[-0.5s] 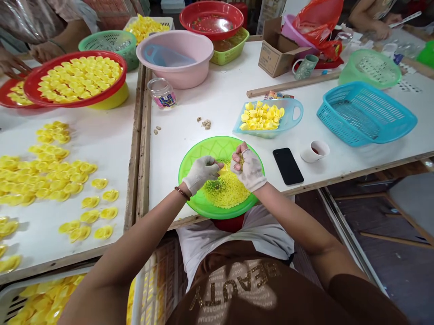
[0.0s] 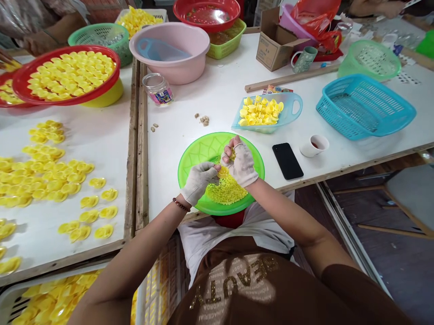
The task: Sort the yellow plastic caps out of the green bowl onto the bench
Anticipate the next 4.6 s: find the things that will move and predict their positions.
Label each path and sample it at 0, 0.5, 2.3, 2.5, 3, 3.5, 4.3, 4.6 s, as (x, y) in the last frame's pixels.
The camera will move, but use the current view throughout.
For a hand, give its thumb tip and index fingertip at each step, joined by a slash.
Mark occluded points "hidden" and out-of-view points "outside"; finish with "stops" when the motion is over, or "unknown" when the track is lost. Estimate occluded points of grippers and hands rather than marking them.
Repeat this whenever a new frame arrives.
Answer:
translucent blue plastic scoop: (267, 112) (267, 112) (267, 112) (267, 112) (265, 113) (275, 94) (249, 94) (254, 99)
yellow plastic cap: (221, 171) (222, 172) (211, 179) (181, 171) (123, 195) (39, 229) stops
left hand: (224, 166)/(218, 171) (225, 168)/(219, 173) (209, 174)/(209, 181) (165, 172)/(169, 173) unknown
right hand: (238, 130)/(233, 146) (235, 134)/(233, 148) (217, 176)/(215, 177) (227, 182)/(224, 182) (286, 109)/(291, 109) (297, 106)/(302, 104) (280, 100)/(287, 93) (286, 105)/(289, 103)

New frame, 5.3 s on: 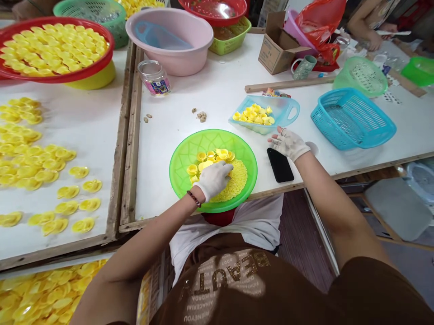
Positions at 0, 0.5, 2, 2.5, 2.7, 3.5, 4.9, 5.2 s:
yellow plastic cap: hidden (197, 173) (217, 178) (213, 174) (179, 170) hidden (102, 169) (102, 169)
left hand: (228, 177)/(231, 175) (196, 160)/(187, 158) (219, 175)/(219, 176) (213, 171)/(212, 169) (172, 168)/(174, 169) (110, 149)/(110, 154) (210, 171)/(212, 167) (209, 176)/(205, 179)
right hand: (276, 127)/(280, 130) (208, 179)/(201, 182) (221, 142)/(220, 156) (226, 142)/(227, 157) (212, 179)/(218, 183) (198, 197)/(207, 198) (229, 131)/(224, 147) (232, 130)/(227, 145)

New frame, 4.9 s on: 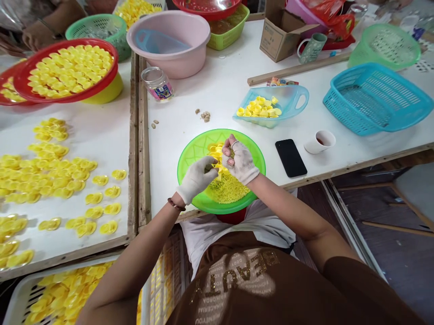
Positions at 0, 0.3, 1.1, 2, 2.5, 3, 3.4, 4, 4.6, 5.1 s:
yellow plastic cap: hidden hidden (221, 174) (223, 171) (107, 193) (72, 206) stops
left hand: (216, 170)/(218, 166) (216, 175)/(212, 178) (223, 169)/(220, 174) (222, 168)/(219, 174) (103, 188)/(108, 191) unknown
right hand: (231, 128)/(228, 145) (234, 127)/(231, 142) (229, 133)/(225, 149) (233, 131)/(231, 146) (217, 188)/(217, 190) (215, 190)/(213, 192) (206, 196)/(216, 197) (231, 131)/(230, 146) (226, 134)/(226, 152) (228, 134)/(225, 151)

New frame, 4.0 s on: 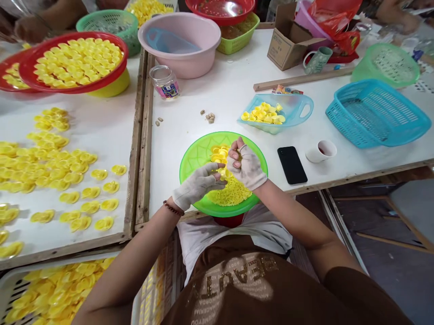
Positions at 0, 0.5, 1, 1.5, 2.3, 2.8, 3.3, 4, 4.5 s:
yellow plastic cap: hidden (224, 176) (224, 182) (220, 171) (207, 172) (123, 205) (26, 244) hidden hidden
left hand: (222, 175)/(222, 167) (221, 180)/(223, 168) (222, 184)/(226, 179) (218, 173)/(217, 167) (203, 170)/(205, 167) (36, 223)/(43, 224) unknown
right hand: (237, 135)/(235, 149) (234, 138)/(231, 155) (235, 138)/(231, 154) (238, 143)/(236, 158) (217, 193)/(214, 192) (215, 198)/(216, 198) stops

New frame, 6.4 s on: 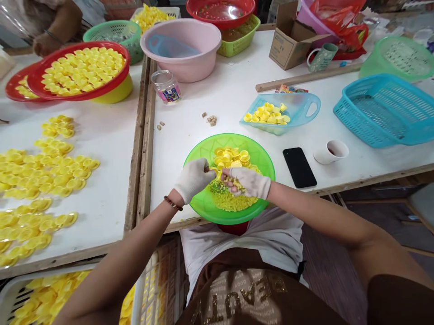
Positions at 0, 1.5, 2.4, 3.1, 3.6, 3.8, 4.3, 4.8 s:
yellow plastic cap: (217, 172) (227, 173) (225, 171) (152, 198) (126, 209) (114, 214) (80, 228) (80, 228)
left hand: (219, 170)/(212, 172) (221, 172)/(220, 179) (218, 170)/(217, 177) (161, 188)/(162, 189) unknown

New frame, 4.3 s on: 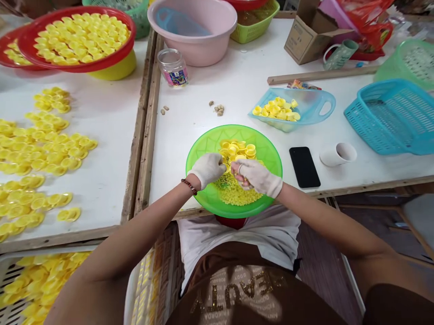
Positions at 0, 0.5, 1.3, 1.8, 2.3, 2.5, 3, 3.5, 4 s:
yellow plastic cap: hidden (235, 176) (237, 174) (231, 169) (95, 186) (98, 189) stops
yellow plastic cap: hidden hidden hidden hidden hidden hidden (233, 170) (241, 175) (237, 172)
left hand: (223, 167)/(219, 169) (237, 172)/(232, 175) (238, 171)/(232, 175) (228, 166)/(225, 169) (96, 183)/(94, 187) (103, 176)/(99, 180) (230, 167)/(227, 169) (242, 173)/(231, 175) (233, 170)/(228, 172)
right hand: (228, 164)/(235, 173) (249, 131)/(244, 151) (247, 147)/(245, 159) (245, 158)/(244, 164) (223, 191)/(221, 193) (219, 196)/(221, 194) (247, 151)/(248, 160) (255, 130)/(248, 147) (259, 135)/(254, 150)

